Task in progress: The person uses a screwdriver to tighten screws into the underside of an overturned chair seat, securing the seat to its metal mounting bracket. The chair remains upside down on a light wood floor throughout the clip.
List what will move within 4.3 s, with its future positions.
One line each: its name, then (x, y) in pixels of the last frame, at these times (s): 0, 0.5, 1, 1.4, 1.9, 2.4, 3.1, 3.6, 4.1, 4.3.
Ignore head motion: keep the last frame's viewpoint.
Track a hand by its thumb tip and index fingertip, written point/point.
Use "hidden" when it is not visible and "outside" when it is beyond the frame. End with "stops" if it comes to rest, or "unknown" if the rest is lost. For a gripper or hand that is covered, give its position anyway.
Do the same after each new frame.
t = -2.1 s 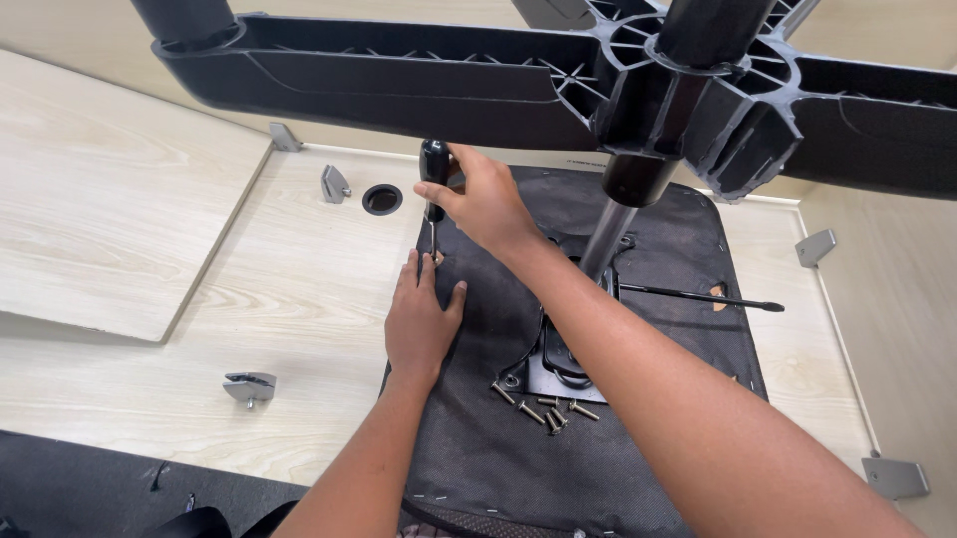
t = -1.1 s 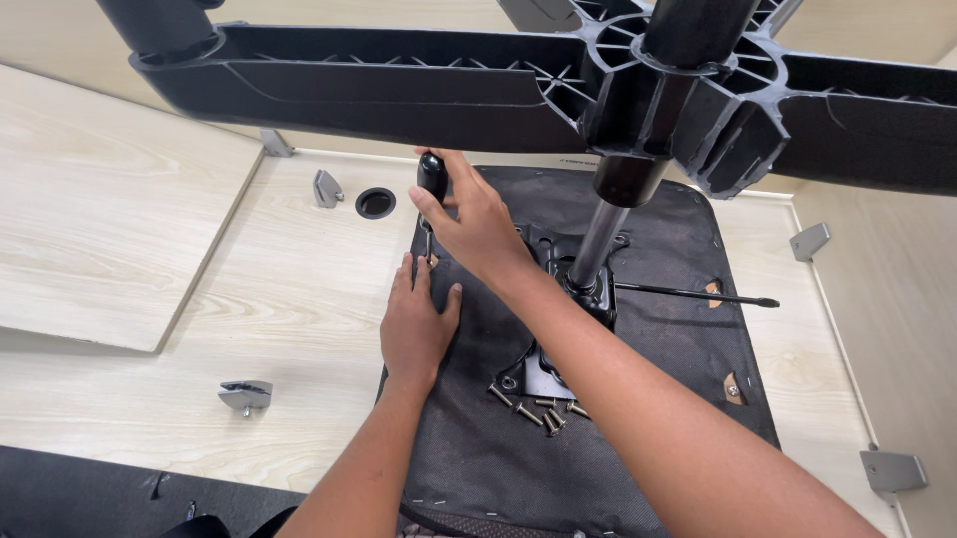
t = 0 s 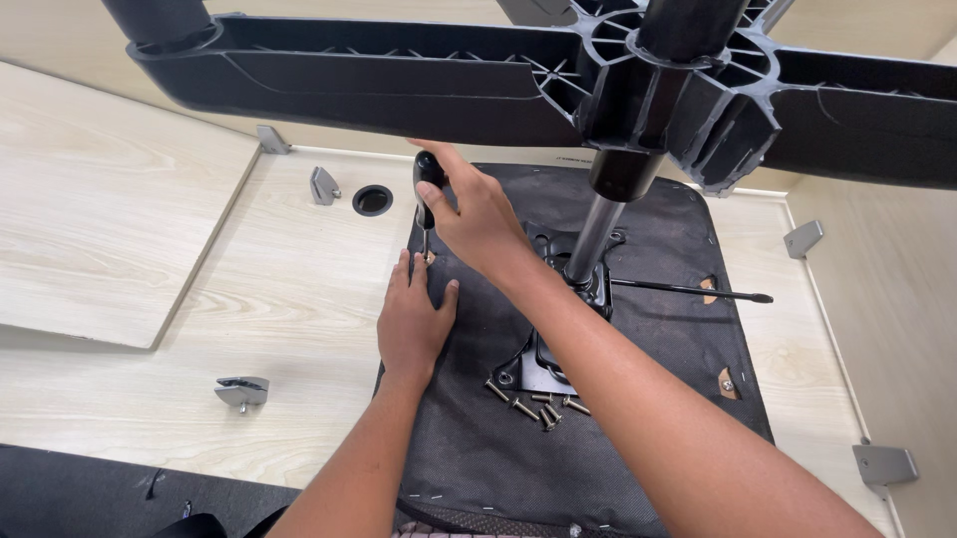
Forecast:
right hand: (420, 188)/(416, 150) (418, 192)/(413, 154) (428, 189)/(441, 170) (412, 192)/(409, 149) (403, 187)/(395, 146) (424, 188)/(412, 152) (412, 187)/(422, 153) (409, 188)/(402, 157) (412, 184)/(430, 163) (409, 186)/(427, 160)

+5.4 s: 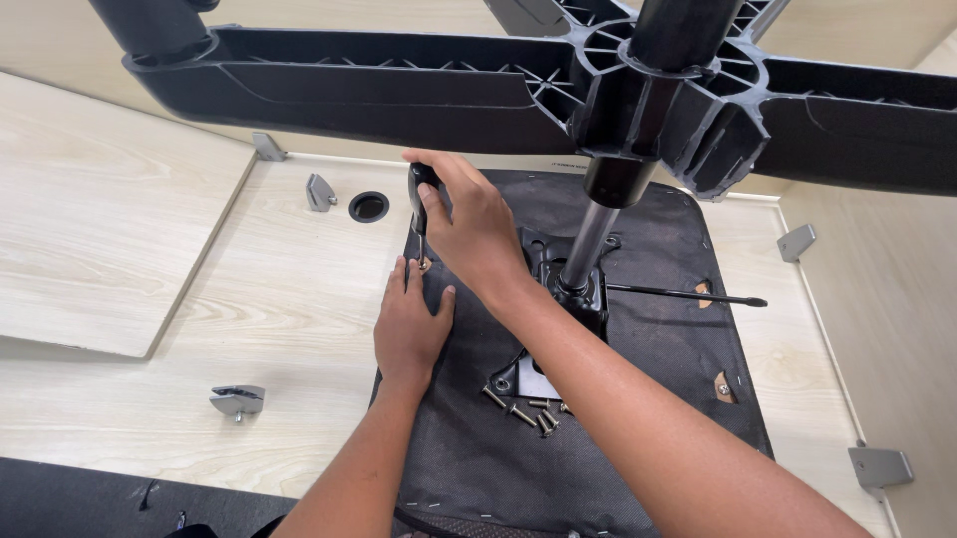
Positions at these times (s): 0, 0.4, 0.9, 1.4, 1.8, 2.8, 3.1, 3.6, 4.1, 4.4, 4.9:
right hand: (421, 188)/(412, 157) (420, 190)/(411, 158) (415, 192)/(432, 171) (402, 197)/(401, 164) (407, 199)/(412, 170) (415, 198)/(417, 163) (414, 192)/(412, 161) (411, 195)/(428, 162) (418, 197)/(417, 163) (415, 197)/(422, 167) (428, 190)/(441, 154)

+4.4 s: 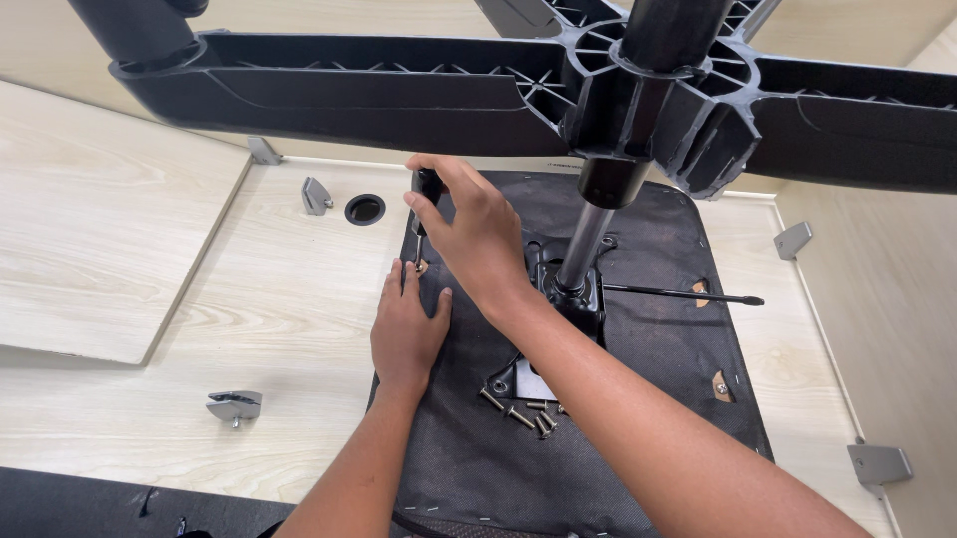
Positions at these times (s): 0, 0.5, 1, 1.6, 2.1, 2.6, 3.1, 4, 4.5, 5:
right hand: (410, 201)/(416, 170) (422, 194)/(435, 157) (411, 198)/(414, 164) (415, 195)/(434, 168) (419, 198)/(418, 160) (414, 196)/(419, 165) (426, 192)/(430, 153) (418, 195)/(430, 173) (417, 200)/(409, 158) (418, 189)/(415, 155)

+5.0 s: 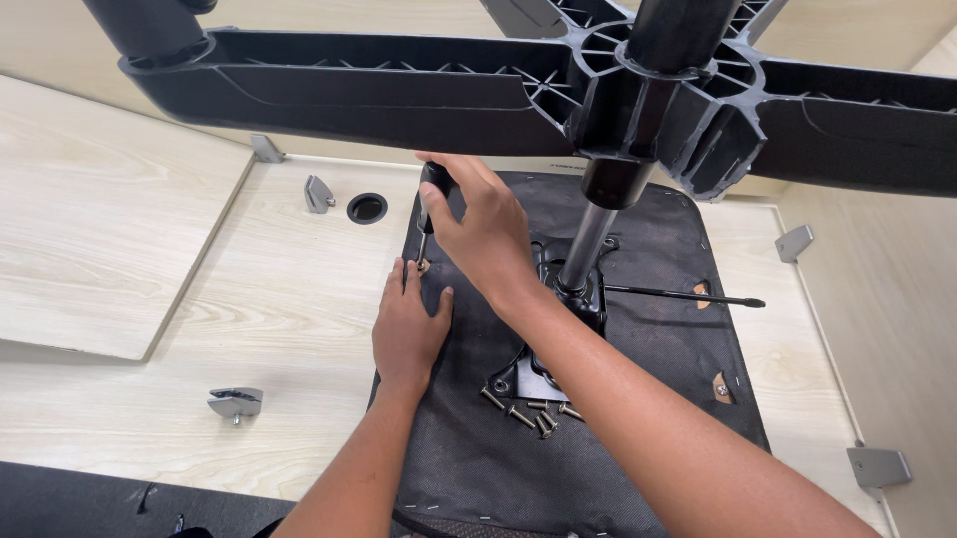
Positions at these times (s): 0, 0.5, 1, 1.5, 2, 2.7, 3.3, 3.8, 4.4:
right hand: (424, 187)/(421, 153) (419, 192)/(429, 160) (417, 201)/(421, 164) (414, 194)/(419, 166) (417, 188)/(421, 157) (418, 196)/(427, 165) (418, 189)/(443, 162) (428, 189)/(437, 161) (429, 193)/(432, 157)

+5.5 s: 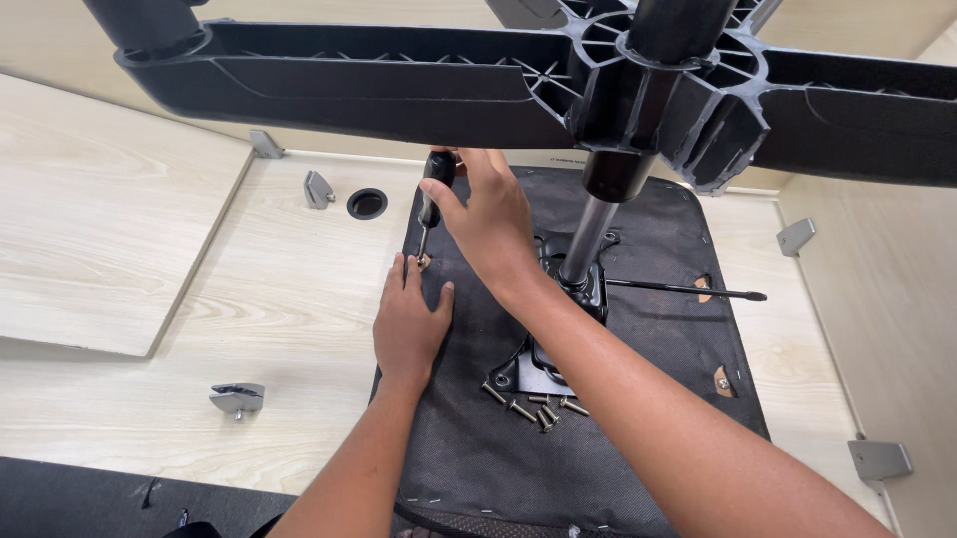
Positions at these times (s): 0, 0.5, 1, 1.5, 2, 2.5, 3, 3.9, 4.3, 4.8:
right hand: (426, 186)/(445, 157) (426, 182)/(429, 152) (412, 188)/(440, 166) (421, 186)/(434, 156) (423, 186)/(445, 161) (432, 181)/(433, 137) (438, 183)/(430, 155) (426, 186)/(439, 154) (433, 179)/(442, 148) (422, 183)/(454, 158)

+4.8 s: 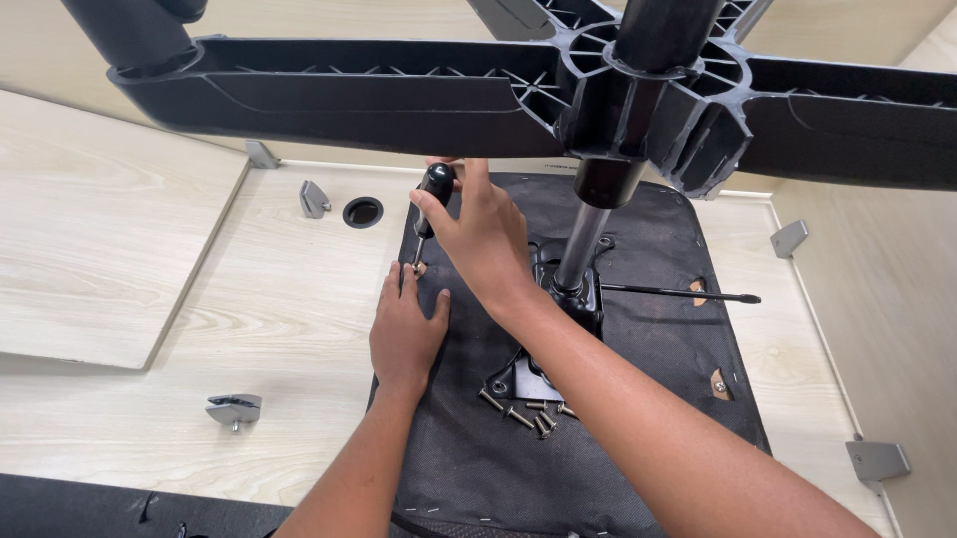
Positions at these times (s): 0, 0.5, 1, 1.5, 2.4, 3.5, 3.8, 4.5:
right hand: (415, 191)/(447, 166) (433, 197)/(441, 168) (419, 201)/(423, 155) (423, 197)/(440, 160) (430, 184)/(439, 157) (421, 198)/(438, 179) (417, 198)/(441, 170) (421, 194)/(430, 160)

